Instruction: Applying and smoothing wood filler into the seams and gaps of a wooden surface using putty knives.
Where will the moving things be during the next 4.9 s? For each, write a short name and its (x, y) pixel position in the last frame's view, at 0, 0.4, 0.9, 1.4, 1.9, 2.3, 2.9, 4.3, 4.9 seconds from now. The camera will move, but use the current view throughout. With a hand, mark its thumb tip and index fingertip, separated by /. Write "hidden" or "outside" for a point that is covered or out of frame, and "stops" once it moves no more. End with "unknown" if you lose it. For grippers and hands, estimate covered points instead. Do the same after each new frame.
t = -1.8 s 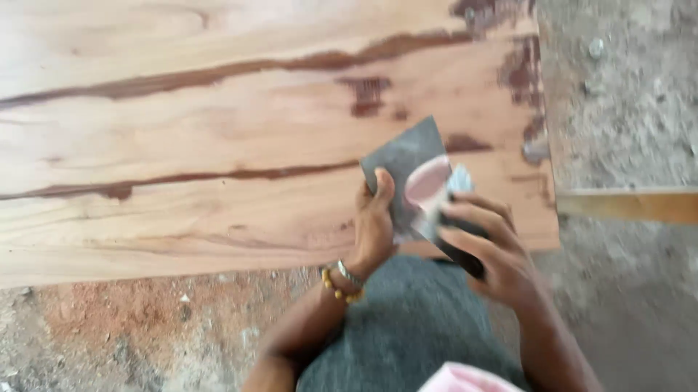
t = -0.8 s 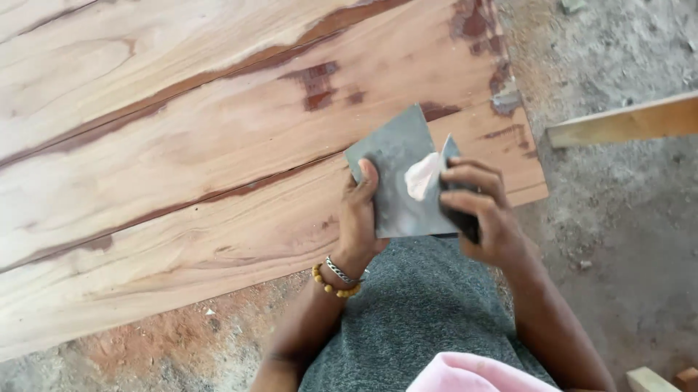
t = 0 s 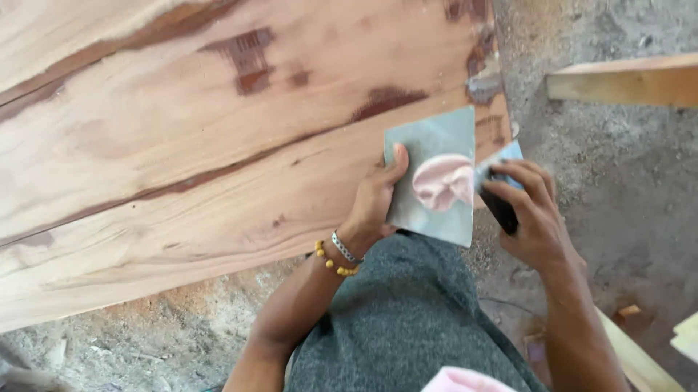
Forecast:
wide metal scraper plate: (433, 174) (417, 121) (379, 115) (391, 114) (387, 116) (423, 98) (430, 81) (381, 49) (441, 113)
putty knife with black grip: (499, 185) (497, 153) (501, 101) (496, 101) (495, 92) (481, 110) (455, 128) (455, 89) (494, 122)
left hand: (396, 141)/(427, 142) (393, 102)/(408, 100) (349, 97)/(366, 95) (364, 94)/(381, 96) (361, 87)/(379, 93) (400, 75)/(413, 80) (435, 44)/(437, 63) (368, 16)/(383, 32) (424, 78)/(448, 91)
right hand: (495, 207)/(491, 182) (502, 199)/(475, 163) (501, 137)/(485, 105) (500, 141)/(483, 107) (493, 127)/(483, 91) (474, 128)/(478, 97) (444, 160)/(441, 120) (454, 116)/(467, 86) (474, 149)/(493, 107)

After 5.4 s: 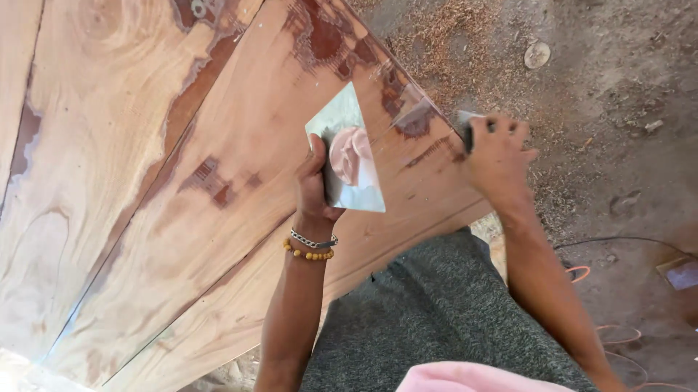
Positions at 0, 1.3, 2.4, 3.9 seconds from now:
wide metal scraper plate: (346, 152) (281, 240) (293, 263) (259, 287)
putty knife with black grip: (468, 128) (379, 170) (341, 178) (310, 211)
left hand: (313, 140)/(348, 132) (252, 248)/(264, 229) (269, 261)/(284, 246) (234, 284)/(252, 270)
right hand: (462, 161)/(470, 125) (395, 190)/(368, 177) (359, 191)/(344, 173) (316, 212)/(300, 199)

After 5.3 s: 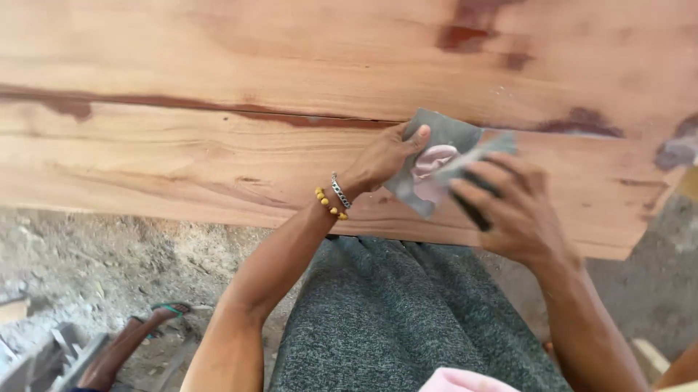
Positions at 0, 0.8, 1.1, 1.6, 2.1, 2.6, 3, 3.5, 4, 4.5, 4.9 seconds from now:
wide metal scraper plate: (432, 159) (329, 116) (300, 121) (298, 124) (250, 92) (234, 115) (307, 126) (260, 62) (266, 106) (258, 94) (259, 88)
putty knife with black grip: (474, 176) (438, 141) (407, 145) (515, 146) (348, 130) (342, 158) (292, 152) (403, 154) (473, 148) (552, 154) (381, 130)
left hand: (423, 124)/(433, 130) (301, 90)/(322, 93) (277, 98)/(299, 101) (274, 94)/(298, 97) (222, 69)/(250, 79) (203, 88)/(236, 97) (286, 106)/(299, 123) (221, 28)/(258, 42) (241, 75)/(269, 92) (228, 59)/(259, 70) (227, 54)/(258, 72)
right hand: (475, 199)/(470, 177) (424, 174)/(422, 144) (398, 169)/(397, 136) (484, 163)/(490, 134) (361, 152)/(353, 114) (342, 183)/(338, 149) (294, 185)/(274, 156) (400, 181)/(397, 145) (472, 183)/(466, 155) (540, 172)/(541, 149) (381, 134)/(385, 117)

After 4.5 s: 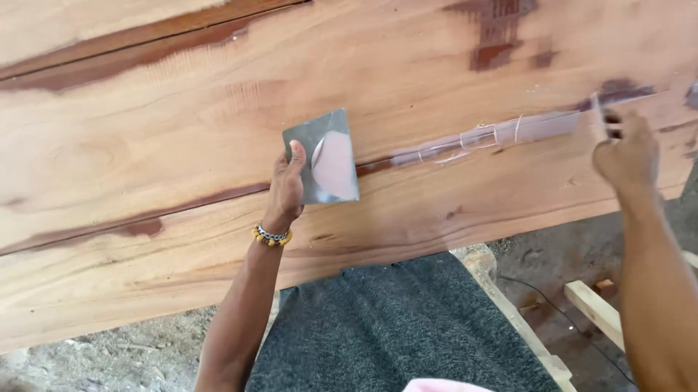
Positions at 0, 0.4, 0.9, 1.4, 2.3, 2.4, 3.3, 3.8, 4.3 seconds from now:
wide metal scraper plate: (323, 159) (323, 153) (255, 162) (250, 175) (289, 190) (286, 196) (166, 195) (202, 206) (231, 209)
putty knife with black grip: (603, 120) (440, 151) (392, 183) (354, 184) (423, 162) (421, 181) (309, 196) (331, 183) (245, 239)
left hand: (292, 139)/(314, 136) (289, 135)/(314, 138) (218, 145)/(246, 146) (217, 169)/(241, 165) (255, 181)/(277, 174) (251, 185)/(273, 177) (134, 190)/(168, 184) (172, 194)/(195, 187) (197, 191)/(233, 184)
right hand: (595, 138)/(591, 118) (443, 155)/(440, 138) (392, 196)/(379, 167) (354, 198)/(343, 178) (414, 189)/(408, 168) (430, 191)/(419, 166) (314, 231)/(298, 205) (334, 189)/(332, 172) (259, 243)/(229, 237)

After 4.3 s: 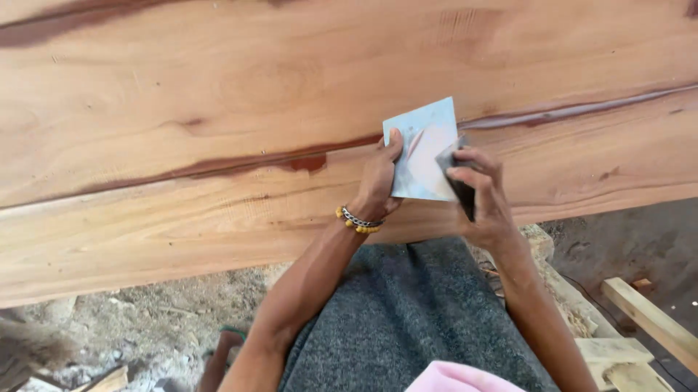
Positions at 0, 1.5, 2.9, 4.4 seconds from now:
wide metal scraper plate: (421, 150) (331, 139) (280, 142) (297, 180)
putty knife with black grip: (457, 174) (427, 151) (390, 154) (375, 199)
left hand: (394, 127)/(421, 126) (304, 130)/(320, 143) (261, 134)/(277, 133) (272, 189)/(281, 179)
right hand: (457, 183)/(454, 168) (427, 178)/(421, 156) (392, 173)/(386, 149) (386, 225)/(357, 206)

